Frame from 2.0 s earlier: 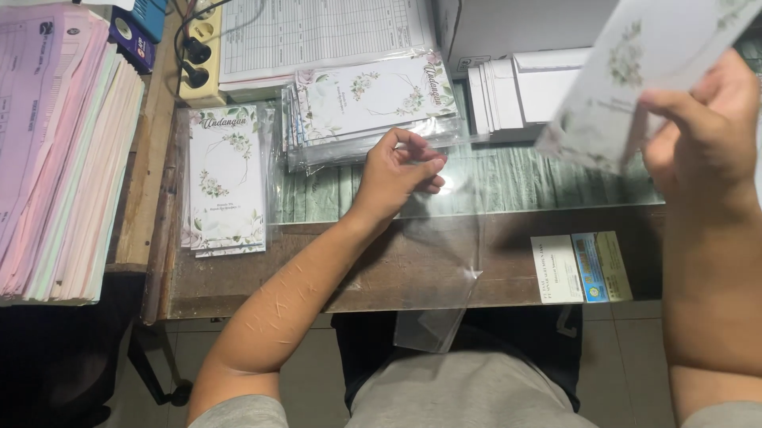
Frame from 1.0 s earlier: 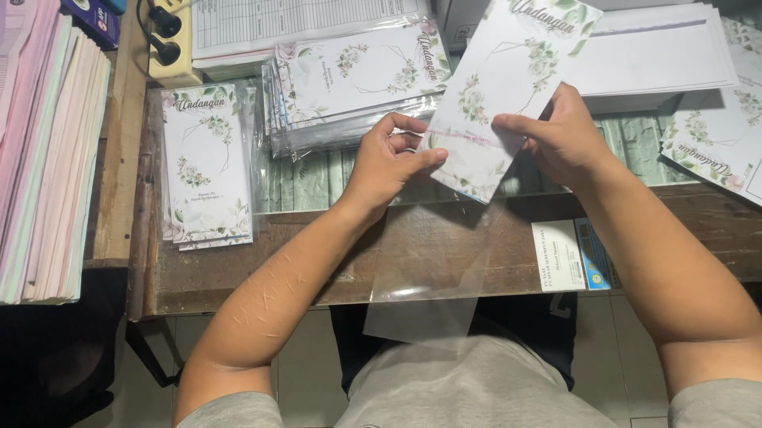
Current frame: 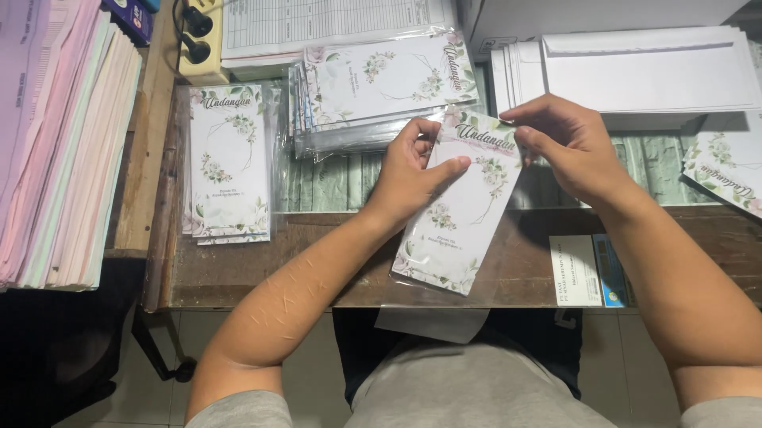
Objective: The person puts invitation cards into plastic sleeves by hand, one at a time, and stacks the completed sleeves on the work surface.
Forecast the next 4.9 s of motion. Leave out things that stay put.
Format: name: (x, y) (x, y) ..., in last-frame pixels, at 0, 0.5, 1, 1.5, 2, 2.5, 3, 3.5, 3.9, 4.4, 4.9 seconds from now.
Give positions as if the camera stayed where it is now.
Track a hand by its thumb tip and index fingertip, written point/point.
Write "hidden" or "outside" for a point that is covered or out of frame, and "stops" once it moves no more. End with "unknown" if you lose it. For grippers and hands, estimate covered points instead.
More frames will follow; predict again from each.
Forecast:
floral invitation card: (460, 200) (458, 232) (482, 240) (626, 253) (498, 248) (512, 236) (535, 222) (543, 220) stops
clear plastic sleeve: (457, 235) (461, 234) (484, 240) (632, 261) (497, 258) (512, 242) (535, 227) (548, 225) (553, 223) (544, 219) (540, 220)
left hand: (470, 161)/(445, 132) (452, 137)/(430, 128) (474, 158)/(467, 140) (510, 235)/(505, 225) (449, 332)/(451, 326) (485, 282)/(491, 264) (463, 268)/(465, 260) (553, 332)/(548, 281) (548, 324)/(556, 284) (532, 317)/(544, 275) (522, 282)/(515, 288)
right hand: (512, 127)/(506, 115) (509, 152)/(486, 152) (520, 159)/(518, 143) (661, 277)/(721, 257) (505, 336)/(509, 337) (549, 296)/(566, 284) (564, 266)/(564, 263) (597, 257)/(590, 229) (595, 231)/(584, 206) (560, 303)/(575, 286) (555, 301)/(571, 274)

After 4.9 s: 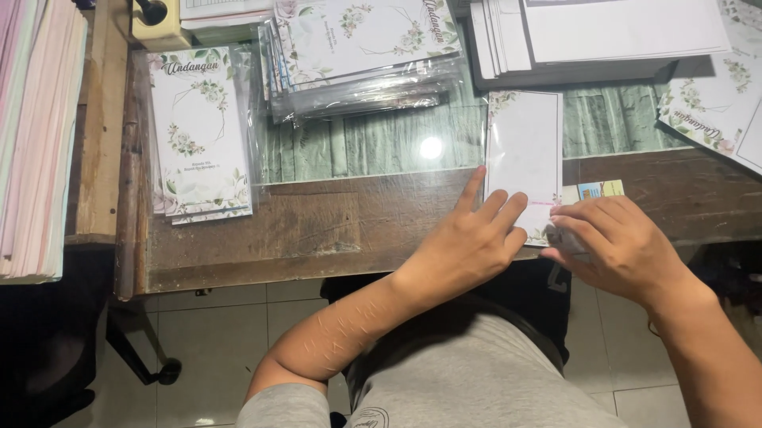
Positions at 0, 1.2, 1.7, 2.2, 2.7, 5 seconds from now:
floral invitation card: (524, 166) (531, 169) (533, 186) (432, 215) (179, 148) (194, 129)
clear plastic sleeve: (524, 169) (531, 171) (536, 188) (440, 216) (191, 146) (202, 128)
left hand: (510, 229)/(503, 237) (524, 258)/(520, 244) (540, 238)/(557, 236) (390, 201)/(376, 190) (121, 95)/(112, 101) (409, 218)/(400, 165)
right hand: (542, 249)/(556, 220) (580, 231)/(578, 233) (570, 250)/(580, 230) (501, 170)/(506, 198) (420, 190)/(432, 183) (689, 85)/(708, 46)

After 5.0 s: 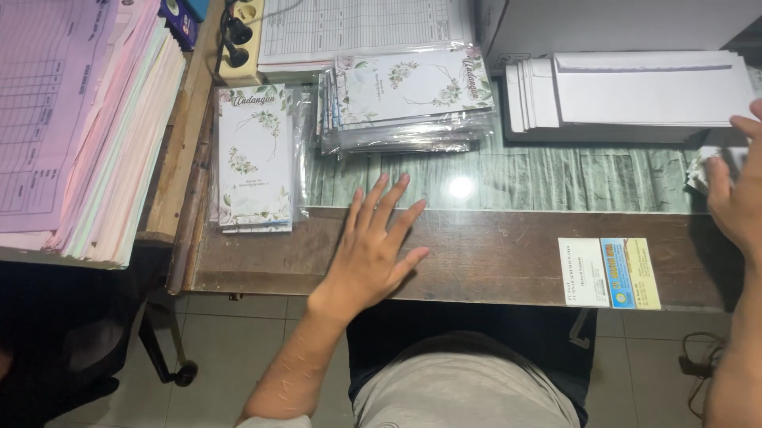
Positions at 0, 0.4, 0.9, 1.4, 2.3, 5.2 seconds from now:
floral invitation card: (718, 166) (718, 166) outside (700, 217) (501, 156) (494, 241)
left hand: (428, 250)/(425, 202) (426, 242)/(413, 199) (427, 238)/(415, 197) (487, 234)/(518, 172) (457, 142)/(461, 154) (497, 213)/(518, 193)
right hand: (714, 157)/(732, 123) (686, 204)/(725, 175) outside (728, 154)/(700, 144) (597, 39)/(611, 50) outside

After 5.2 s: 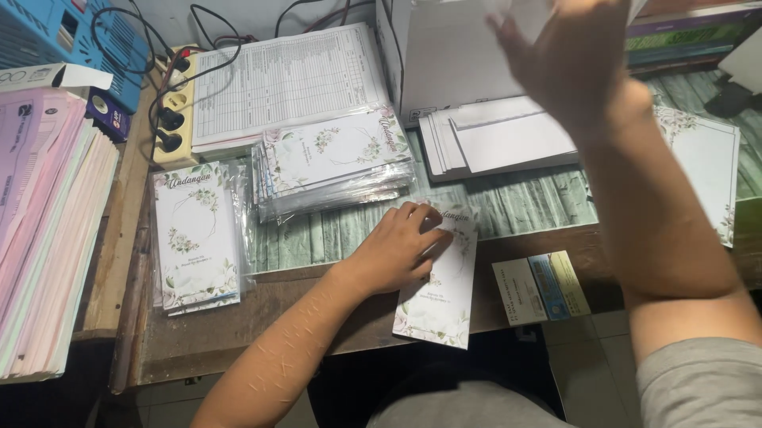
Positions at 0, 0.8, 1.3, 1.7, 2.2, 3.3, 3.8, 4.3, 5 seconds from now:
floral invitation card: (439, 279) (436, 282) (436, 282) (436, 282) (436, 282) (436, 282) (436, 282) (382, 300) (461, 275)
clear plastic sleeve: (524, 24) (402, 181) (405, 202) (397, 211) (396, 223) (396, 272) (388, 217) (374, 191) (372, 203)
left hand: (434, 254)/(448, 234) (356, 164)/(363, 167) (367, 174)/(353, 155) (341, 163)/(335, 154) (346, 192)/(315, 116) (377, 216)/(373, 176) (371, 188)/(380, 185) (334, 183)/(343, 181) (350, 188)/(342, 175)
right hand: (482, 29)/outside (440, 206)/(446, 169) (440, 182)/(445, 182) (443, 168)/(455, 175) (431, 198)/(431, 209) (401, 228)/(397, 209) (432, 186)/(415, 196) (393, 255)/(378, 246) (460, 240)/(469, 205)

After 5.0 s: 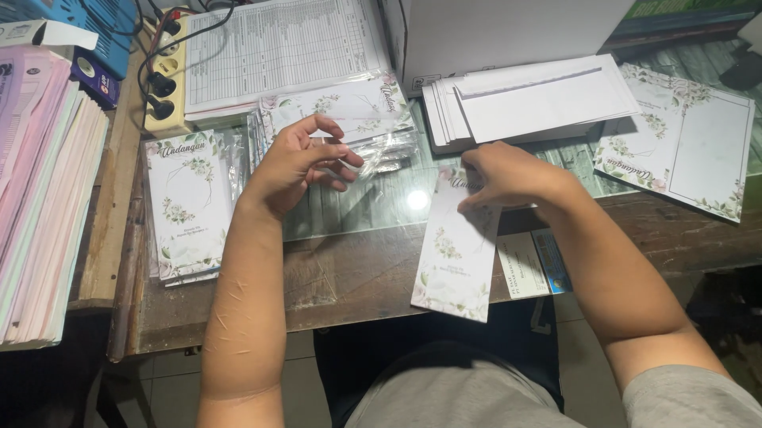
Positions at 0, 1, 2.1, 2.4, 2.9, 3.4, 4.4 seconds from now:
floral invitation card: (461, 244) (507, 71) (544, 64) (533, 72) (464, 186) (557, 212) (646, 209)
clear plastic sleeve: (371, 166) (360, 213) (370, 195) (407, 266) (367, 232) (374, 288) (407, 283)
left hand: (349, 150)/(340, 137) (383, 177)/(370, 147) (375, 171)/(379, 148) (403, 266)/(403, 251) (351, 159)/(342, 140) (492, 271)/(478, 270) (469, 238)/(482, 220)
right hand: (461, 208)/(470, 173) (565, 60)/(581, 28) (546, 62)/(556, 65) (543, 74)/(524, 57) (464, 200)/(429, 162) (572, 213)/(545, 198) (624, 227)/(625, 233)

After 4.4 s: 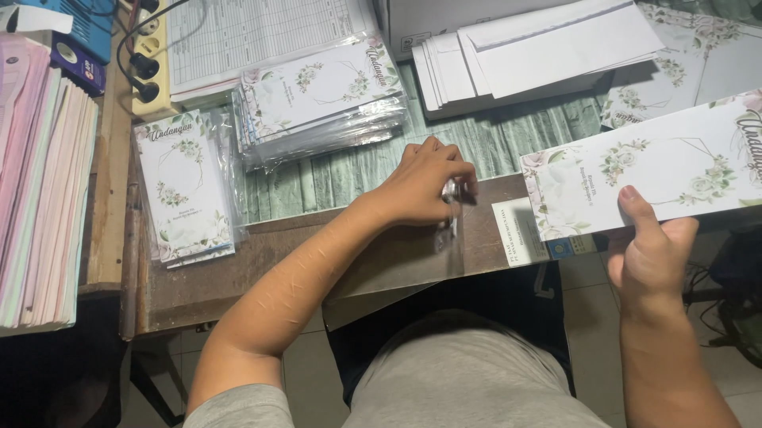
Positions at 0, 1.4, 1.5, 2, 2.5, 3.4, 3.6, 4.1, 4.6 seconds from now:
floral invitation card: (649, 166) (608, 126) (610, 130) (592, 122) (563, 134) (586, 124) (586, 122) (540, 148) (524, 163)
clear plastic sleeve: (399, 256) (411, 239) (410, 239) (404, 242) (409, 239) (414, 243) (412, 245) (404, 248) (398, 251)
left hand: (461, 208)/(473, 188) (450, 178)/(446, 149) (449, 179)/(447, 150) (449, 179)/(447, 148) (442, 182)/(440, 170) (443, 186)/(455, 168) (444, 186)/(452, 174) (454, 185)/(452, 176) (453, 184)/(452, 178)
right hand: (625, 187)/(627, 194) (566, 156)/(603, 205) (565, 159)/(589, 205) (544, 154)/(573, 190) (535, 161)/(566, 186) (552, 151)/(569, 162) (549, 153)/(578, 177) (509, 176)/(550, 154) (577, 139)/(596, 118)

